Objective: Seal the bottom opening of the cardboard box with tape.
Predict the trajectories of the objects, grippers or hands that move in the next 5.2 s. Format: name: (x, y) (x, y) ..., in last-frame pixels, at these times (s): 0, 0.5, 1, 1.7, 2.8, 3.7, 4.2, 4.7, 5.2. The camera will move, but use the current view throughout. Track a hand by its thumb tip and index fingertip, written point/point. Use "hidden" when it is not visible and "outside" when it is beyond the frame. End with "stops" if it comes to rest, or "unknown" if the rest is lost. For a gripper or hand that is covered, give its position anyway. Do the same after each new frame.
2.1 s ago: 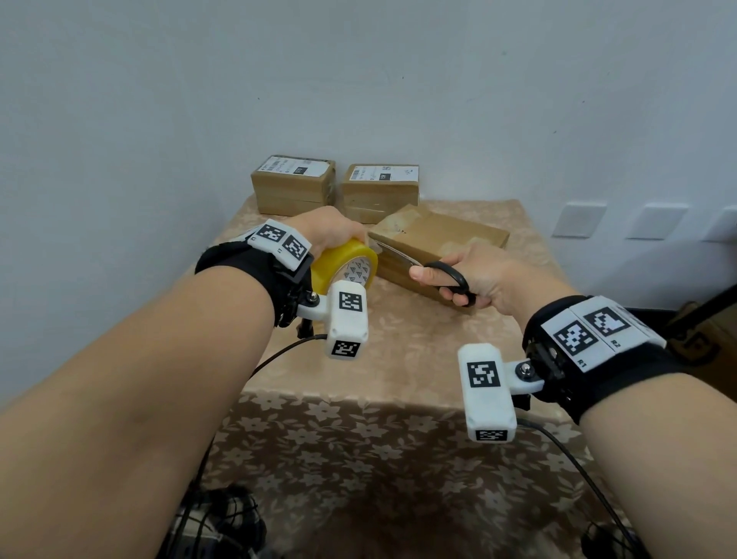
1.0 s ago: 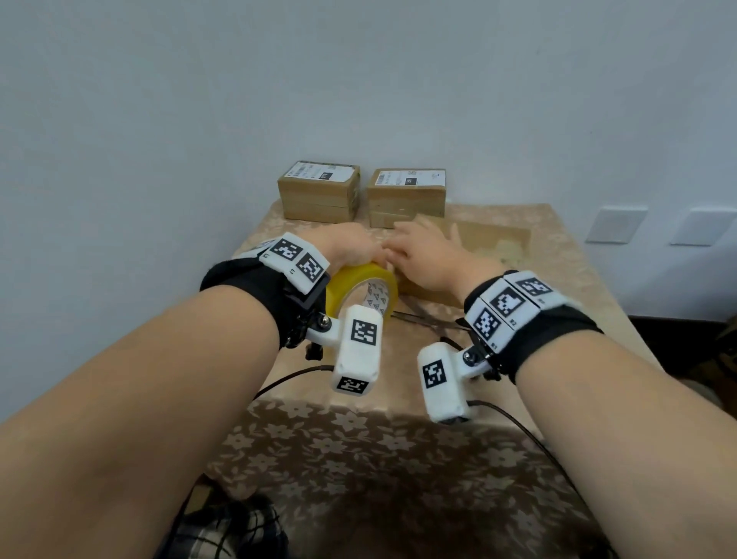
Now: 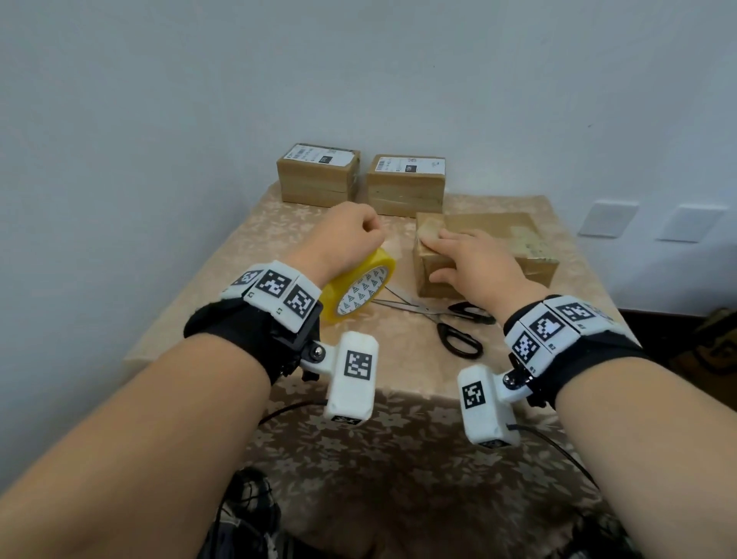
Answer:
yellow tape roll: (358, 285) (350, 276) (380, 275) (386, 246) (386, 264) (383, 256) (357, 271) (374, 268) (377, 269)
left hand: (380, 230)/(382, 240) (375, 220)/(380, 227) (407, 223)/(413, 224) (419, 234)/(405, 209) (423, 259)/(419, 234) (409, 262)/(400, 216) (384, 257)/(393, 237) (402, 263)/(408, 224) (405, 251)/(411, 225)
right hand: (426, 271)/(419, 234) (438, 241)/(429, 218) (406, 236)/(412, 245) (443, 196)/(449, 214) (450, 229)/(472, 208) (413, 248)/(418, 231) (431, 254)/(435, 225) (433, 246)/(448, 231) (436, 237)/(447, 219)

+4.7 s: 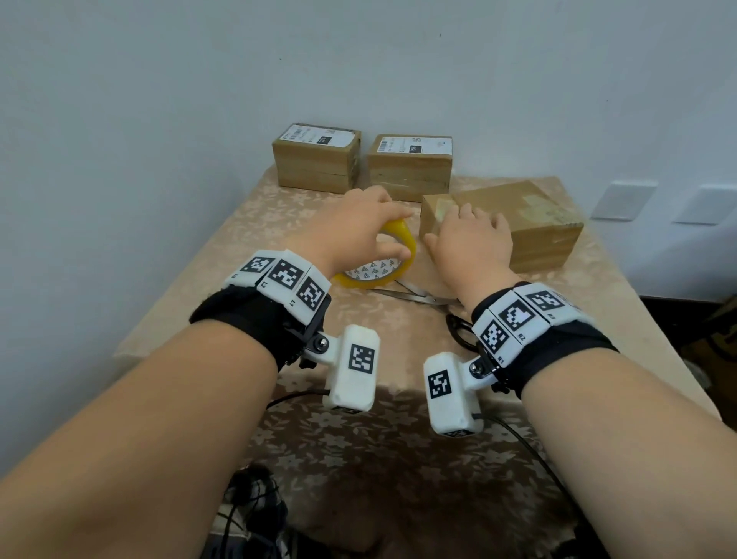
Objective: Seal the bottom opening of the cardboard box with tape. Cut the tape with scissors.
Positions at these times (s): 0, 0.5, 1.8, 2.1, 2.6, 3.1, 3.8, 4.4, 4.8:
yellow tape roll: (378, 256) (381, 257) (384, 252) (385, 256) (382, 257) (378, 255) (386, 253) (401, 257) (386, 267)
black-handled scissors: (435, 301) (435, 301) (458, 303) (488, 320) (504, 314) (463, 284) (480, 271) (489, 273) (487, 281)
left hand: (408, 250)/(414, 208) (412, 237)/(417, 210) (397, 229)/(408, 202) (402, 232)/(412, 206) (400, 231)/(409, 205) (414, 218)/(401, 216) (421, 229)/(404, 231) (430, 240)/(427, 231) (422, 232)/(416, 236)
right hand: (441, 232)/(456, 215) (444, 222)/(455, 203) (477, 309)/(462, 277) (476, 345)/(493, 340) (491, 319)/(496, 339) (440, 262)/(451, 303) (466, 263)/(469, 289) (466, 272)/(477, 294) (460, 284)/(478, 299)

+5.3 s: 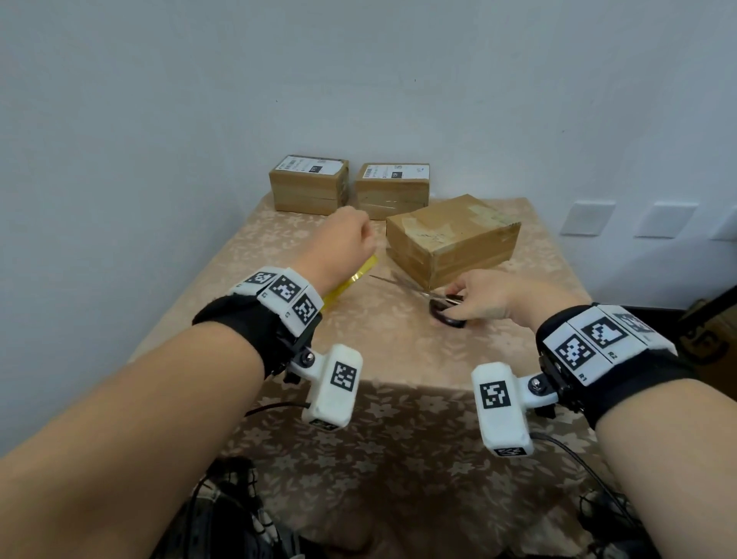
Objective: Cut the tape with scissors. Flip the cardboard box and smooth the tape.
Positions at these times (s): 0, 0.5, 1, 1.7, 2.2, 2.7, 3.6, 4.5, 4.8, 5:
yellow tape roll: (349, 280) (343, 260) (338, 267) (348, 285) (353, 286) (354, 288) (357, 284) (294, 266) stops
black-handled scissors: (431, 297) (414, 305) (414, 305) (414, 305) (414, 305) (414, 305) (414, 305) (478, 297) (487, 292) (487, 292)
larger cardboard box with shipping label: (453, 239) (447, 236) (449, 237) (452, 237) (452, 237) (452, 237) (452, 237) (454, 235) (447, 221) (405, 221)
left hand: (369, 233)/(366, 243) (353, 228)/(353, 233) (357, 235)/(356, 241) (376, 253)/(372, 240) (383, 253)/(380, 258) (385, 256)/(381, 257) (384, 275)/(384, 227) (439, 256)/(437, 230) (418, 240)/(403, 264) (395, 270)/(377, 272)
right hand: (428, 318)/(440, 312) (405, 234)/(417, 213) (418, 240)/(416, 222) (390, 251)/(401, 233) (402, 252)/(391, 251) (393, 259)/(389, 252) (408, 252)/(414, 258) (484, 313)/(480, 307) (513, 230)/(530, 227) (495, 200)/(498, 204)

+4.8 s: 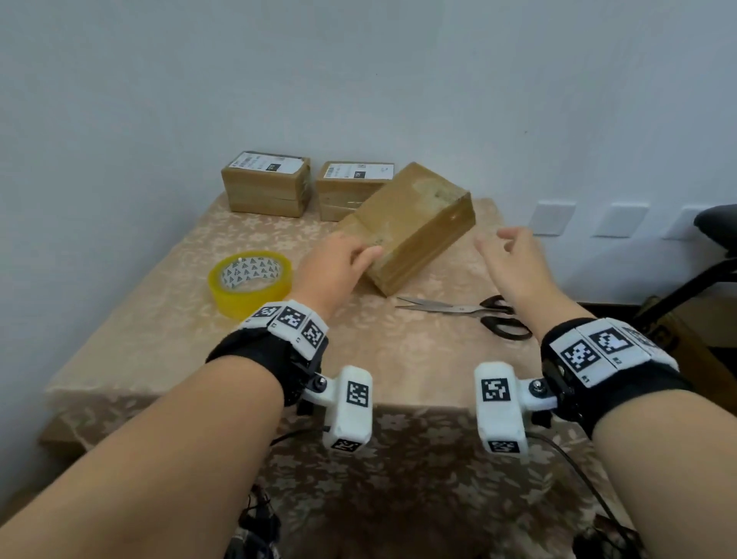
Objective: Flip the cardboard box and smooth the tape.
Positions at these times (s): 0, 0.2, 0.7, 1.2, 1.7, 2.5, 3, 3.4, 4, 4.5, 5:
larger cardboard box with shipping label: (407, 226) (363, 225) (374, 224) (373, 232) (375, 261) (382, 238) (399, 229) (376, 237) (360, 231) (371, 204) (362, 256)
left hand: (378, 245)/(363, 271) (356, 277)/(337, 279) (358, 221)/(345, 180) (393, 271)/(340, 174) (344, 217)/(334, 202) (353, 211)/(348, 196) (358, 224)/(367, 196) (380, 201)/(365, 171) (292, 186)/(264, 156) (365, 229)/(319, 148) (340, 247)/(342, 199)
right hand: (476, 234)/(494, 230) (456, 203)/(461, 206) (425, 173)/(390, 200) (436, 238)/(418, 218) (409, 237)/(403, 246) (386, 264)/(423, 232) (430, 174)/(461, 189) (396, 185)/(426, 177) (383, 224)/(419, 215) (386, 229)/(416, 217) (396, 245)/(399, 200)

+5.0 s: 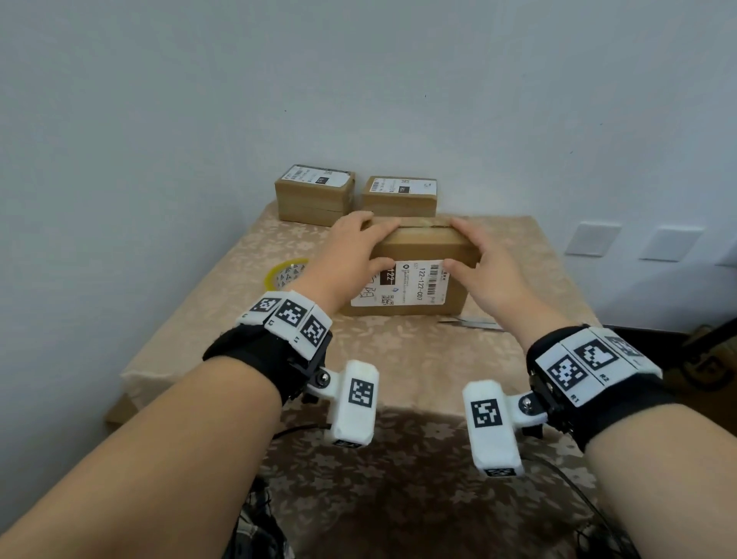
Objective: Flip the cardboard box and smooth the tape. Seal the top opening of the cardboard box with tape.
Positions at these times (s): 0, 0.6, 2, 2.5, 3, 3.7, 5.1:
yellow tape roll: (288, 277) (307, 278) outside outside (430, 132) (407, 167) (405, 167)
larger cardboard box with shipping label: (408, 267) (403, 261) (400, 253) stops
left hand: (390, 258)/(393, 213) (331, 292)/(314, 293) outside outside (334, 153)/(338, 172) (323, 205)/(318, 208) (313, 207)/(305, 211)
right hand: (444, 259)/(448, 216) (451, 252)/(450, 219) outside outside (402, 108)/(449, 122) (384, 164)/(401, 160) (361, 129)/(411, 134)

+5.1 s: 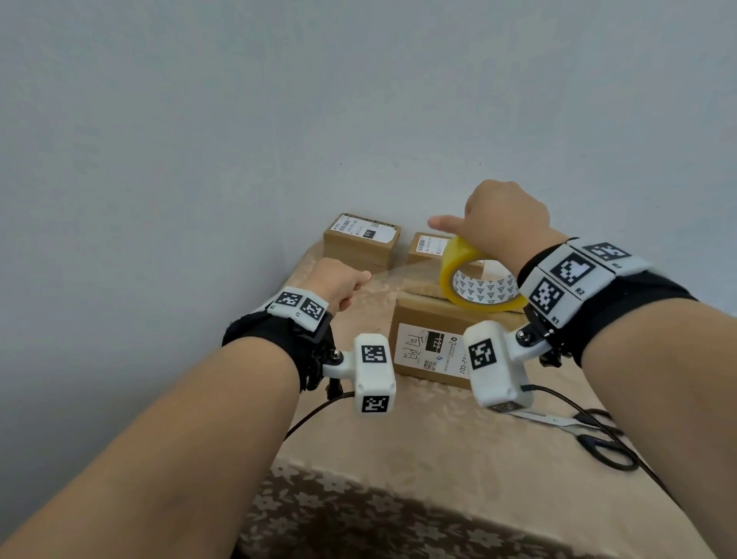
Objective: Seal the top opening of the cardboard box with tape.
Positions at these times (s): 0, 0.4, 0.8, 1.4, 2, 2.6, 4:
yellow tape roll: (484, 275) (468, 276) (458, 284) (483, 260) (481, 274) (494, 294) (513, 238)
larger cardboard box with shipping label: (449, 340) (449, 340) (449, 340) (449, 340) (449, 340) (449, 340) (460, 301)
left hand: (368, 275)/(362, 280) (364, 290)/(358, 284) (356, 275)/(348, 285) (360, 256)/(353, 265) (362, 259)/(357, 265) (375, 257)/(374, 271) (440, 306)/(420, 270)
right hand: (429, 214)/(481, 227) (461, 244)/(467, 240) (448, 294)/(469, 297) (449, 215)/(462, 228) (451, 236)/(472, 254) (476, 249)/(490, 266) (502, 199)/(509, 210)

